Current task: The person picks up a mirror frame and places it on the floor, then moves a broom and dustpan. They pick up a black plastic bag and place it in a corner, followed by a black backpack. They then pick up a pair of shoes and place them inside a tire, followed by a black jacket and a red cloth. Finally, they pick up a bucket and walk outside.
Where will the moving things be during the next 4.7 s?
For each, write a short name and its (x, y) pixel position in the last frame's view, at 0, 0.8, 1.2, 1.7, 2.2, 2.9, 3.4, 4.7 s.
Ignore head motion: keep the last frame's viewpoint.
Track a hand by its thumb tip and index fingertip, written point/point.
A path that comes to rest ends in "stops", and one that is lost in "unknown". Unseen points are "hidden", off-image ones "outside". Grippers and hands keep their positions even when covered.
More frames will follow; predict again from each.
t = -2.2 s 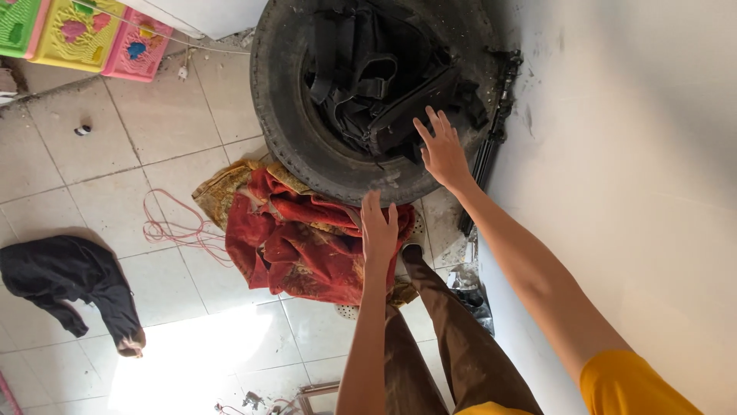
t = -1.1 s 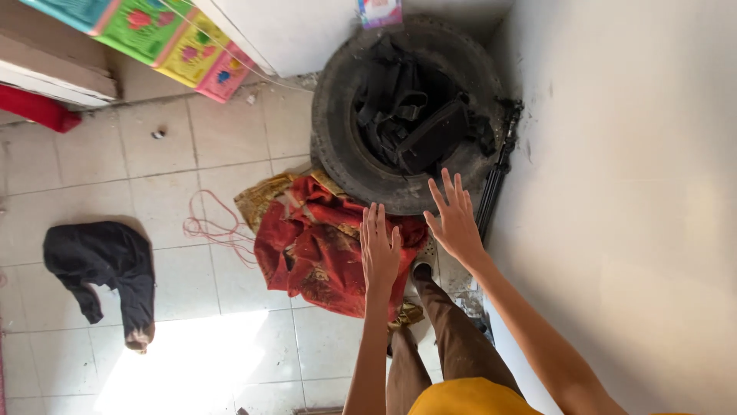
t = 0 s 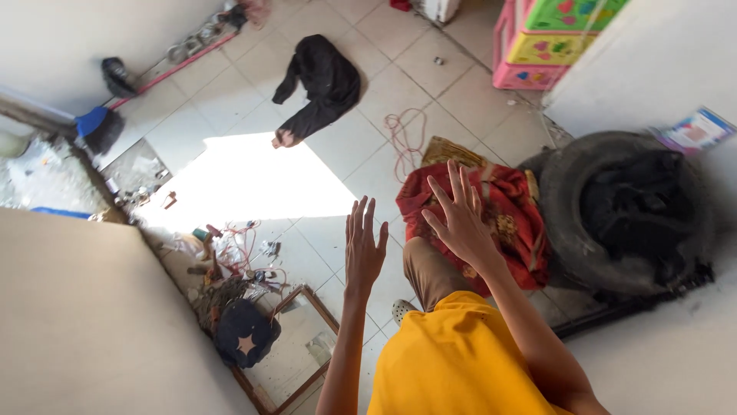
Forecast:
black jacket: (325, 81) (325, 81) (325, 81) (325, 81) (325, 81) (325, 81) (310, 56) outside
left hand: (386, 223)/(371, 198) (285, 71)/(271, 48) (229, 27)/(217, 7) outside outside (283, 79)/(280, 71) (287, 82)/(284, 77) outside
right hand: (422, 212)/(429, 174) (315, 47)/(323, 12) (250, 5)/outside outside outside (317, 86)/(328, 68) (313, 70)/(317, 74) outside

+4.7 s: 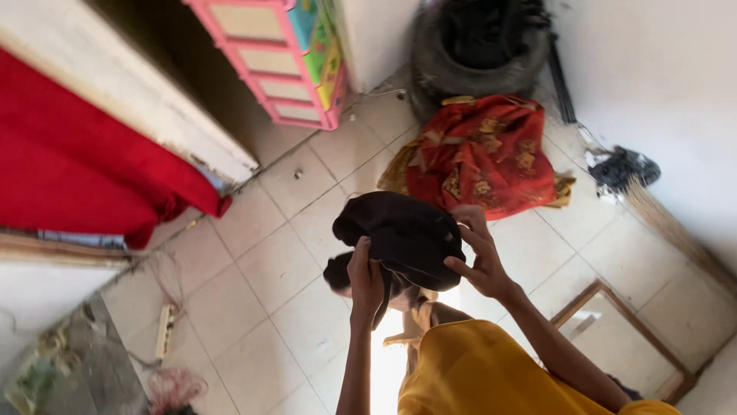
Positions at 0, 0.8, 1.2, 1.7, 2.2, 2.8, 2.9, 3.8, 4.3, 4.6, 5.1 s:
black jacket: (401, 236) (534, 155) (478, 93) (445, 10) outside outside outside (465, 49) stops
left hand: (372, 255)/(371, 237) (501, 137)/(497, 120) (451, 80)/(453, 63) outside outside outside outside outside outside outside (283, 22)/(295, 12)
right hand: (443, 262)/(443, 227) (547, 150)/(557, 144) (514, 82)/(530, 72) (470, 16)/(508, 0) outside outside outside outside outside outside (296, 58)/(313, 34)

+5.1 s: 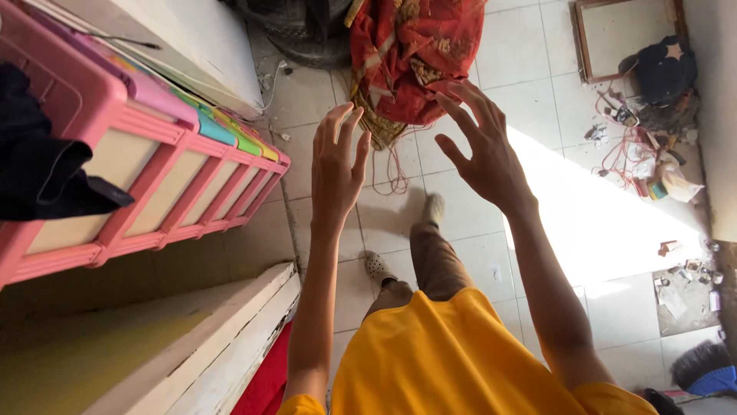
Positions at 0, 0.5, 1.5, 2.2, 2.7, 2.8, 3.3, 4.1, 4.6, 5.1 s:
red floral cloth: (415, 52) (415, 52) (415, 52) (415, 52) (415, 52) (415, 52) (415, 52) (417, 18) (463, 2) outside
left hand: (367, 132)/(359, 107) (376, 173)/(369, 148) (542, 33)/(531, 3) outside outside outside outside (422, 8)/(406, 7) outside outside
right hand: (436, 142)/(438, 97) (479, 184)/(483, 145) (604, 18)/outside outside outside outside outside outside outside outside

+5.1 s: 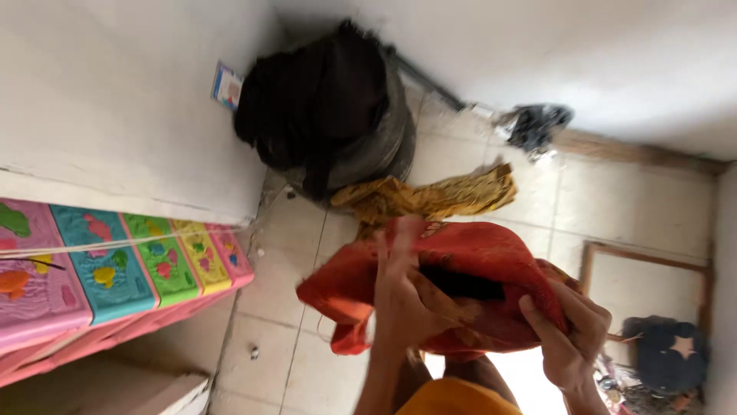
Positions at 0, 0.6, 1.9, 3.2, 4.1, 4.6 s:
red floral cloth: (449, 282) (454, 209) (306, 57) (309, 81) stops
left hand: (462, 297)/(430, 250) (478, 212)/(454, 167) outside (313, 49)/(310, 21) (666, 286)/(712, 254) outside
right hand: (530, 293)/(534, 269) (692, 135)/(663, 167) (303, 0)/outside (374, 70)/(398, 36) (670, 330)/outside outside

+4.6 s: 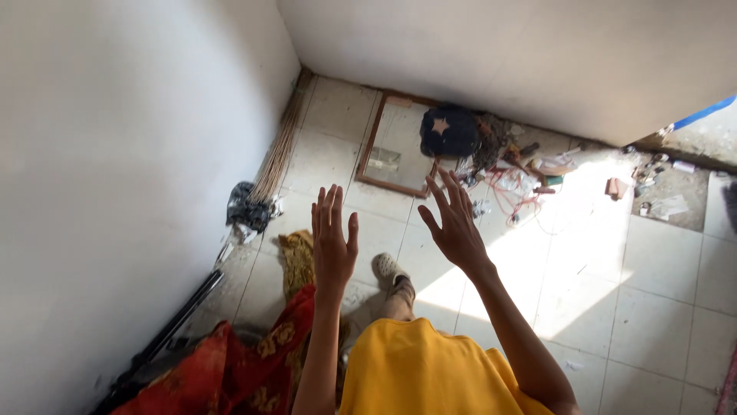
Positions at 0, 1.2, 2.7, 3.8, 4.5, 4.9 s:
cement-crusted bucket: hidden outside outside outside (607, 62) (721, 148)
left hand: (353, 213)/(338, 185) outside outside outside (554, 27)/(544, 37) (667, 106)/(645, 115)
right hand: (418, 210)/(428, 178) outside outside outside (552, 139)/(559, 141) (673, 214)/(673, 216)

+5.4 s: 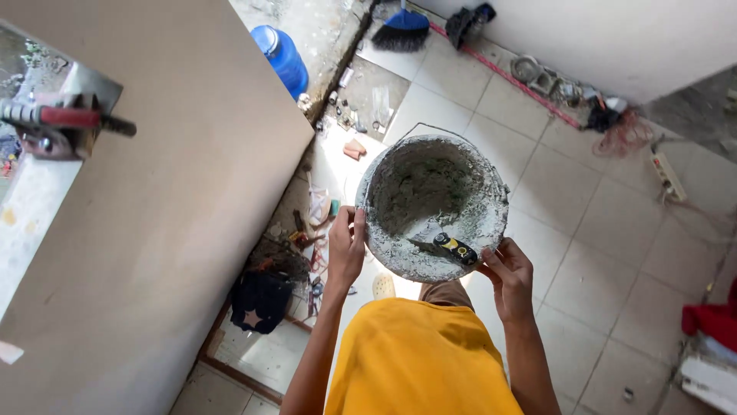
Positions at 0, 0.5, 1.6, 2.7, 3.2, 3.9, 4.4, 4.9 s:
cement-crusted bucket: (432, 207) outside outside outside outside outside outside outside
left hand: (360, 211)/(362, 226) (390, 10)/(390, 35) outside outside outside outside outside outside
right hand: (486, 251)/(486, 249) (522, 2)/outside outside outside outside outside outside outside

